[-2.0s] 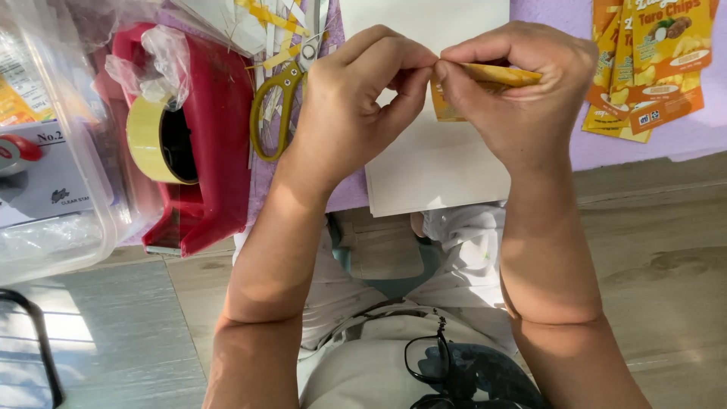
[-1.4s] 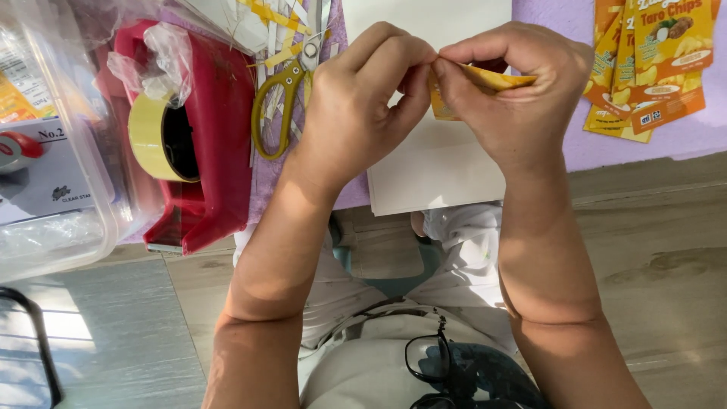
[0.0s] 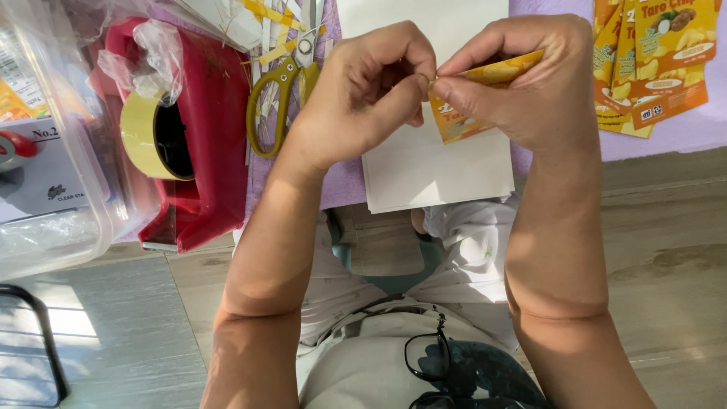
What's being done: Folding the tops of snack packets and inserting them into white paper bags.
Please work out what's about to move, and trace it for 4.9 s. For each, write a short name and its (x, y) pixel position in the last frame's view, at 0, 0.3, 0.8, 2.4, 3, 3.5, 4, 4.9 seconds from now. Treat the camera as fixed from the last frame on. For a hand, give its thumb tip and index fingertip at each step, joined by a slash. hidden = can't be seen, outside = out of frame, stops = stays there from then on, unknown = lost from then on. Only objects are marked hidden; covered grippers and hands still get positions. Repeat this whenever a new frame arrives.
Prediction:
yellow Taro Chips label: (475, 89) (444, 32) (436, 19) (432, 59) stops
left hand: (417, 81)/(424, 89) (419, 56)/(417, 68) (408, 36)/(409, 52) (401, 32)/(399, 41) (389, 85)/(381, 60) (395, 89)/(391, 48) (398, 89)/(403, 34) (398, 90)/(403, 34)
right hand: (434, 79)/(447, 73) (452, 48)/outside (447, 29)/(451, 12) (447, 32)/(463, 23) (442, 76)/(462, 47) (443, 78)/(465, 25) (445, 81)/(465, 21) (445, 80)/(464, 19)

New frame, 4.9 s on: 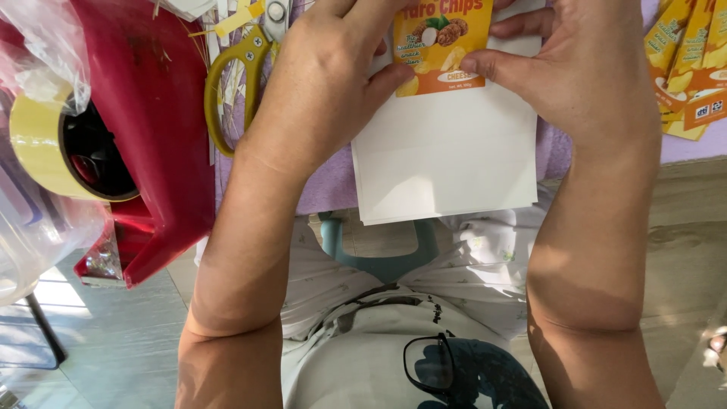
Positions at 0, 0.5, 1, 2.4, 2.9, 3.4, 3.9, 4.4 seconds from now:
left hand: (399, 73)/(410, 1) (400, 73)/(409, 5) (402, 72)/(410, 5) (401, 56)/(394, 5) unknown

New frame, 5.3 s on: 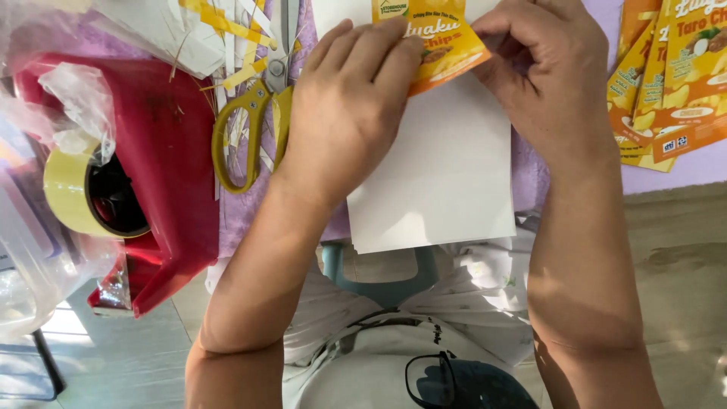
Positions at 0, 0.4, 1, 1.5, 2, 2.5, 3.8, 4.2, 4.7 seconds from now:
yellow Taro Chips label: (437, 45) (413, 16) (381, 21) (351, 23) (399, 47) (442, 69) (426, 74) stops
left hand: (402, 64)/(411, 42) (392, 34)/(387, 39) (369, 4)/outside outside outside (356, 70)/(413, 32) (388, 106)/(391, 85) (387, 104)/(392, 85) (390, 100)/(393, 86)
right hand: (461, 39)/(470, 37) (463, 42)/(483, 9) (452, 61)/(481, 23) (441, 67)/(483, 29) (444, 65)/(496, 53) (478, 62)/(520, 39) (442, 97)/(476, 89) (442, 100)/(480, 85) (443, 91)/(482, 71)

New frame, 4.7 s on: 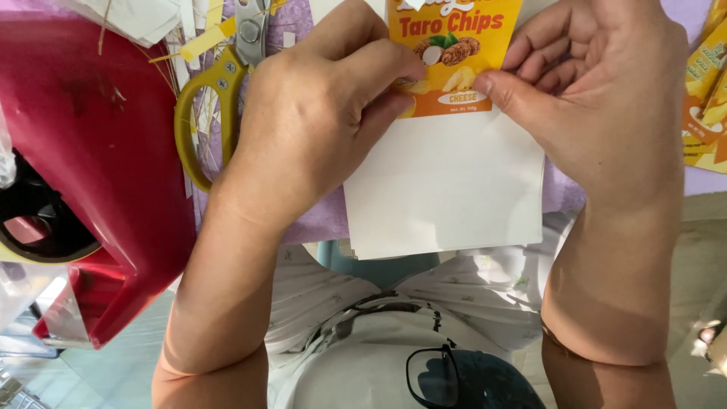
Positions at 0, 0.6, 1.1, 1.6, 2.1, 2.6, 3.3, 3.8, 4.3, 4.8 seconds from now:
yellow Taro Chips label: (450, 48) (449, 47) (453, 55) (461, 70) (456, 57) (451, 46) stops
left hand: (403, 85)/(409, 69) (403, 101)/(371, 38) (398, 85)/(373, 53) (411, 56)/(412, 78) (388, 73)/(385, 73) (389, 86)/(400, 65) (387, 98)/(397, 66) (392, 100)/(402, 65) (397, 99)/(403, 63) (391, 96)/(400, 64)
right hand: (468, 70)/(525, 48) (469, 72)/(532, 34) (469, 82)/(512, 48) (500, 31)/(506, 51) unknown

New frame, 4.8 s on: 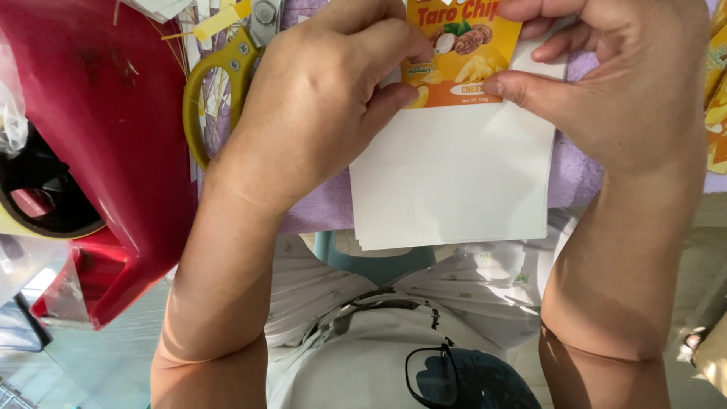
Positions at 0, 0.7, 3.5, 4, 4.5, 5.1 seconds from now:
yellow Taro Chips label: (460, 39) (459, 39) outside outside outside (459, 45)
left hand: (403, 85)/(415, 52) (403, 84)/(415, 50) (424, 27)/(417, 22) (405, 4)/(420, 1) (438, 202)/(437, 219) (376, 70)/(324, 50)

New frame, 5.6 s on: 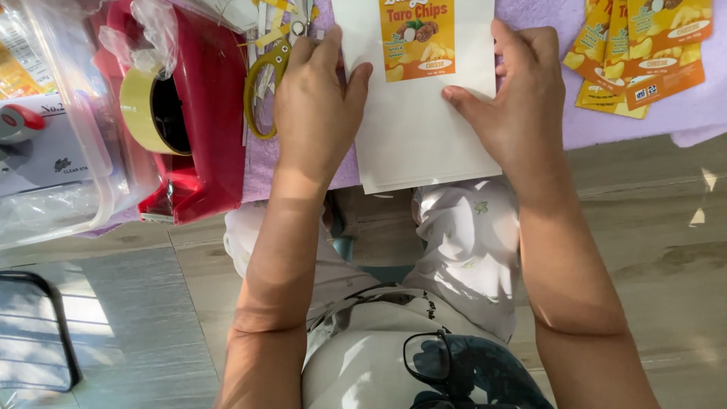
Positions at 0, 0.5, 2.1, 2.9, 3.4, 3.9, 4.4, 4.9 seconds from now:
yellow Taro Chips label: (668, 9) (668, 9) (668, 9) (705, 8) (498, 45) (428, 30) (460, 59) (460, 66)
yellow Taro Chips label: hidden hidden hidden hidden outside (562, 27) (577, 23) (577, 23)
left hand: (365, 69)/(339, 36) (358, 68)/(337, 30) (637, 306)/(673, 255) unknown
right hand: (449, 95)/(491, 25) (446, 96)/(487, 26) outside outside outside outside (429, 8)/outside (423, 34)/(446, 26)

